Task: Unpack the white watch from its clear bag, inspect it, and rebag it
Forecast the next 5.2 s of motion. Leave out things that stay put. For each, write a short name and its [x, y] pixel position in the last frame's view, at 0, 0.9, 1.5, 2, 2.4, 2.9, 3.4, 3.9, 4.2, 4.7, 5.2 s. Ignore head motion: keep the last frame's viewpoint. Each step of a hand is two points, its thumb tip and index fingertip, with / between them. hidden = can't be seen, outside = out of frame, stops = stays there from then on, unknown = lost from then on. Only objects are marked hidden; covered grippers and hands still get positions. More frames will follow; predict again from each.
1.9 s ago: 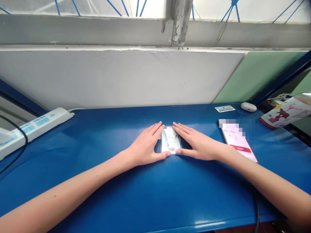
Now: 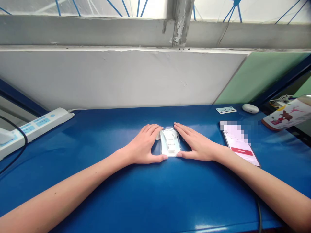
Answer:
clear plastic bag with white card insert: [171, 142] [169, 139] [169, 140] [169, 140] [169, 140] [171, 138] [172, 133] [171, 137] stops
left hand: [167, 158]/[166, 130] [163, 149]/[167, 130] [164, 150]/[165, 131] [165, 151]/[164, 131] [165, 151]/[164, 131] [164, 146]/[165, 133] [163, 145]/[160, 116] [164, 148]/[163, 128] stops
right hand: [178, 157]/[173, 126] [180, 144]/[175, 128] [181, 150]/[176, 128] [181, 150]/[177, 128] [182, 149]/[177, 129] [185, 142]/[177, 137] [186, 134]/[181, 127] [184, 140]/[179, 125] [182, 146]/[178, 128] [181, 148]/[179, 126] [179, 144]/[179, 127]

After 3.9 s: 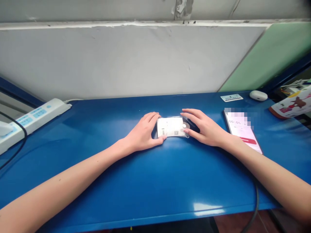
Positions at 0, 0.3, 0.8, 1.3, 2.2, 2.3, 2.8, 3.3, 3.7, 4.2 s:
right hand: [185, 130]/[180, 114] [183, 136]/[179, 117] [182, 137]/[180, 115] [180, 133]/[180, 116] [184, 128]/[178, 118] [186, 127]/[178, 116] [189, 128]/[176, 116] [188, 125]/[177, 116] [189, 126]/[181, 127] [184, 128]/[178, 124]

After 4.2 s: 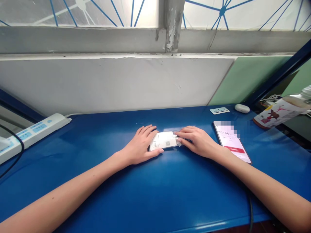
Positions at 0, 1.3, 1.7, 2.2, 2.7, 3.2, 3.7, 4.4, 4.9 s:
white wristwatch: hidden hidden [181, 137] [189, 117] [178, 133] [166, 119] [167, 113] [167, 114] [176, 105]
left hand: [162, 151]/[160, 133] [159, 145]/[159, 133] [161, 147]/[160, 132] [161, 149]/[157, 130] [165, 147]/[169, 129] [165, 132]/[170, 139] [172, 138]/[176, 147] [173, 139]/[182, 150] [175, 149]/[182, 154]
right hand: [178, 140]/[173, 136] [183, 141]/[179, 133] [179, 143]/[176, 136] [192, 120]/[189, 115] [179, 135]/[176, 129] [153, 129]/[151, 126] [164, 106]/[148, 114] [169, 104]/[150, 111] [178, 96]/[163, 99]

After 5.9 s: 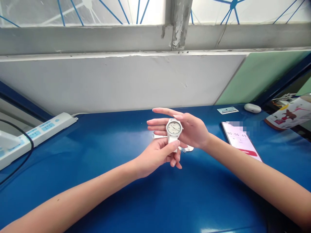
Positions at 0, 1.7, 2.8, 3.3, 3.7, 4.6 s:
white wristwatch: [174, 128] hidden [187, 134] [185, 137] [182, 137] [182, 139]
clear plastic bag with white card insert: [164, 138] [164, 138] [169, 140] stops
right hand: [173, 117]/[154, 111] [182, 128]/[172, 113] [200, 135]/[193, 133] [195, 139]/[186, 137] [191, 142]/[181, 139] [188, 141]/[181, 138]

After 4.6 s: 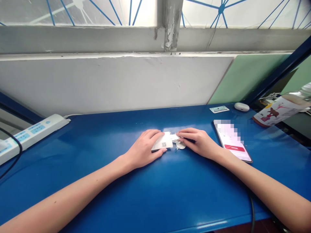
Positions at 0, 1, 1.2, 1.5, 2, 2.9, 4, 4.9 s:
right hand: [181, 140]/[175, 137] [179, 153]/[173, 131] [178, 164]/[171, 132] [179, 163]/[171, 133] [181, 145]/[175, 133] [177, 150]/[168, 138] [178, 148]/[169, 138] [177, 150]/[168, 146]

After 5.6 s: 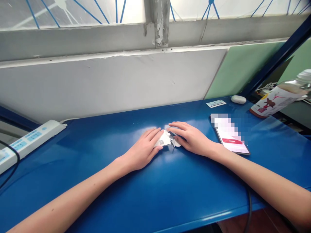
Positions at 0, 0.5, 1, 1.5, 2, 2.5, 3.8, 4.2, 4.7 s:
white wristwatch: hidden [172, 131] [168, 141] [167, 141] [167, 141] [167, 143] [166, 139] [166, 135] [170, 138]
clear plastic bag with white card insert: [163, 139] [170, 133] [169, 146] [168, 147] [168, 147] [168, 148] [166, 144] [163, 138] [165, 139]
left hand: [161, 147]/[165, 132] [160, 149]/[163, 129] [166, 166]/[164, 128] [167, 165]/[162, 132] [167, 164]/[164, 133] [167, 162]/[165, 134] [163, 160]/[158, 128] [154, 142]/[155, 127] [159, 151]/[157, 130]
right hand: [177, 136]/[167, 131] [182, 124]/[179, 125] [173, 135]/[166, 129] [175, 157]/[167, 131] [175, 162]/[166, 132] [175, 164]/[166, 131] [176, 159]/[168, 126] [175, 141]/[170, 130] [178, 148]/[170, 127]

